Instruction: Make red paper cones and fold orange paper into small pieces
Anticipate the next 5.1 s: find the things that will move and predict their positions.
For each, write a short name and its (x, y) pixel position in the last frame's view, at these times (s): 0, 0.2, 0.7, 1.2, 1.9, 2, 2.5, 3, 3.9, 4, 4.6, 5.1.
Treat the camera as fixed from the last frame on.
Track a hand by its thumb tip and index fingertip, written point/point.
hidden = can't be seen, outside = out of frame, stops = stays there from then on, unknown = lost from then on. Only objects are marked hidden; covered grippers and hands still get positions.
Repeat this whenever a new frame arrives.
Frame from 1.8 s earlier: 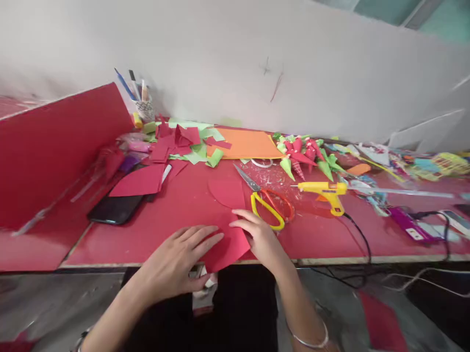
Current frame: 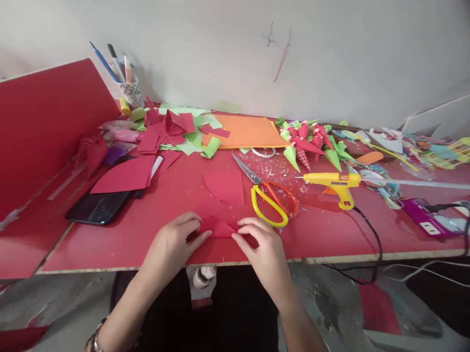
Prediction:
red paper piece: (221, 228) (220, 227) (217, 226) (217, 225) (220, 227) (219, 226) (219, 225) (215, 223) (216, 224) (218, 223) (217, 234) (219, 239)
left hand: (207, 228)/(197, 241) (205, 230)/(196, 238) (205, 225)/(197, 235) (204, 222)/(196, 234) (204, 223)/(195, 235) (204, 223)/(195, 236) (204, 223)/(194, 235) (203, 226)/(195, 230) (191, 232)/(196, 216) (189, 232)/(197, 215) (208, 249)/(216, 232) (208, 252)/(213, 246)
right hand: (238, 234)/(237, 238) (235, 232)/(236, 237) (232, 229)/(235, 239) (234, 228)/(237, 239) (246, 232)/(247, 238) (248, 232)/(246, 235) (241, 244)/(228, 232) (220, 253)/(209, 233) (247, 249)/(238, 231) (251, 250)/(242, 231) (211, 266)/(214, 241) (230, 258)/(217, 225)

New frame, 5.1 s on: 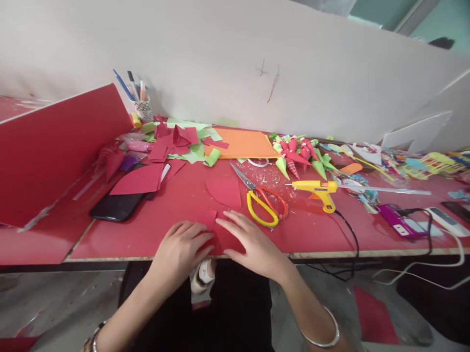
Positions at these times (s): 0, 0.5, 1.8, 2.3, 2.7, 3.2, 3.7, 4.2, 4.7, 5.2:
red paper piece: (220, 234) (204, 241) (198, 234) (198, 232) (208, 228) (206, 229) (204, 228) (206, 228) (197, 230) (205, 225)
left hand: (210, 244)/(214, 241) (190, 241)/(196, 244) (187, 235)/(180, 242) (183, 235)/(189, 230) (181, 239)/(204, 235) (176, 262)/(195, 237) (172, 256)/(191, 237) (166, 255)/(188, 239) (177, 240)/(188, 238) (197, 232)/(205, 228)
right hand: (228, 250)/(218, 221) (212, 257)/(204, 234) (204, 228)/(208, 233) (206, 227)/(210, 228) (212, 224)/(219, 226) (218, 218)/(215, 212) (209, 231)/(208, 210) (231, 223)/(222, 207) (210, 231)/(200, 224) (213, 226)/(208, 230)

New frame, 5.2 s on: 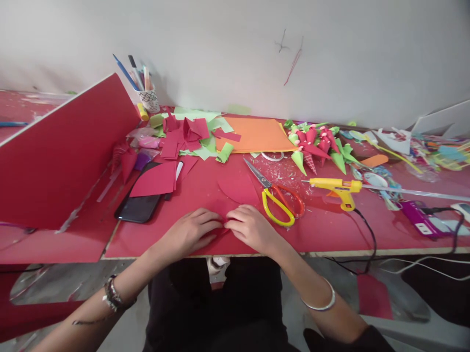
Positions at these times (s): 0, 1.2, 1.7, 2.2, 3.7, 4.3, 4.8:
red paper piece: (223, 226) (231, 215) stops
yellow hot glue gun: (339, 188) (339, 186) (292, 198) (252, 213) (263, 202) (267, 196) (269, 194)
left hand: (216, 234)/(223, 229) (221, 228)/(227, 212) (219, 221)/(228, 212) stops
right hand: (231, 226)/(226, 229) (339, 199)/(343, 195) (286, 215)/(302, 201) (255, 224)/(265, 215) (271, 209)/(274, 204) (278, 202)/(278, 197) (279, 201)/(281, 198)

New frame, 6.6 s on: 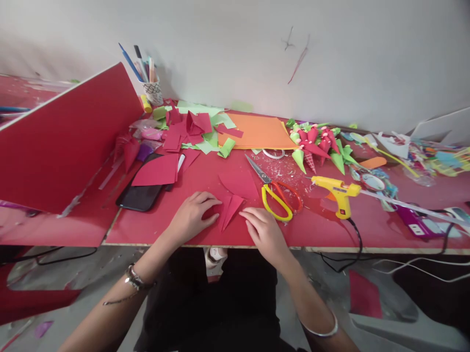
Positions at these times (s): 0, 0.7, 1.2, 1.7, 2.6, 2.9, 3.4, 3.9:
red paper piece: (229, 208) (222, 209) stops
right hand: (249, 221)/(237, 213) (240, 222)/(223, 211) (240, 223)/(220, 216) (239, 223)/(219, 219) (240, 228)/(218, 227) (234, 237)/(218, 243) (235, 215)/(221, 208) (235, 206)/(222, 195)

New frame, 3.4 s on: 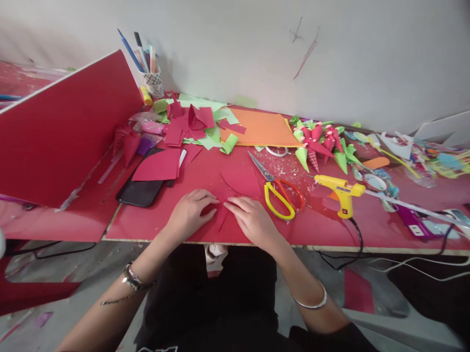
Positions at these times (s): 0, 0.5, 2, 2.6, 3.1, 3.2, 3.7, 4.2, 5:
red paper piece: (222, 210) (224, 208) (222, 222) (224, 206) (219, 209) (219, 208) (219, 207) (216, 207) (221, 206)
left hand: (213, 208)/(218, 203) (215, 210)/(219, 204) (215, 230)/(223, 221) (210, 248)/(223, 236) (220, 219)/(208, 196) (222, 218)/(212, 197) (220, 211)/(219, 200) (198, 199)/(203, 193) (223, 214)/(217, 200)
right hand: (238, 213)/(223, 204) (238, 203)/(225, 191) (236, 216)/(222, 212) (238, 204)/(227, 192) (229, 208)/(227, 187) (227, 210)/(225, 190) (231, 211)/(229, 187) (230, 209)/(232, 190) (232, 209)/(226, 195)

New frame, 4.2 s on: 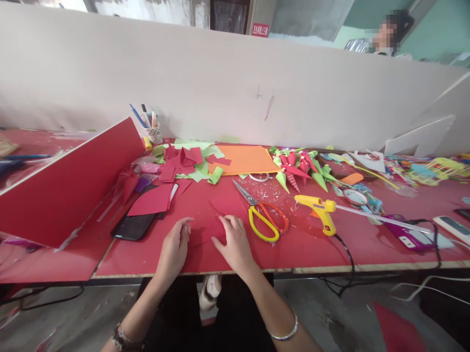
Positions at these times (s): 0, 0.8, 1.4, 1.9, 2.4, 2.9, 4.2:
red paper piece: (203, 235) (208, 233) (213, 230) (199, 199) (195, 196) (196, 184) (201, 149)
scissors with yellow and orange handles: (256, 206) (256, 206) (256, 206) (255, 206) (257, 207) (266, 189) (241, 200)
left hand: (186, 228)/(191, 222) (211, 241)/(205, 228) (219, 235)/(215, 248) (206, 203)/(199, 222) (200, 200)/(190, 220) (201, 188)/(195, 206) (206, 156)/(190, 167)
right hand: (216, 236)/(217, 217) (218, 235)/(212, 222) (226, 228)/(217, 216) (265, 221)/(268, 212) (263, 219)/(266, 214) (257, 199)/(253, 209) (234, 216)/(238, 209)

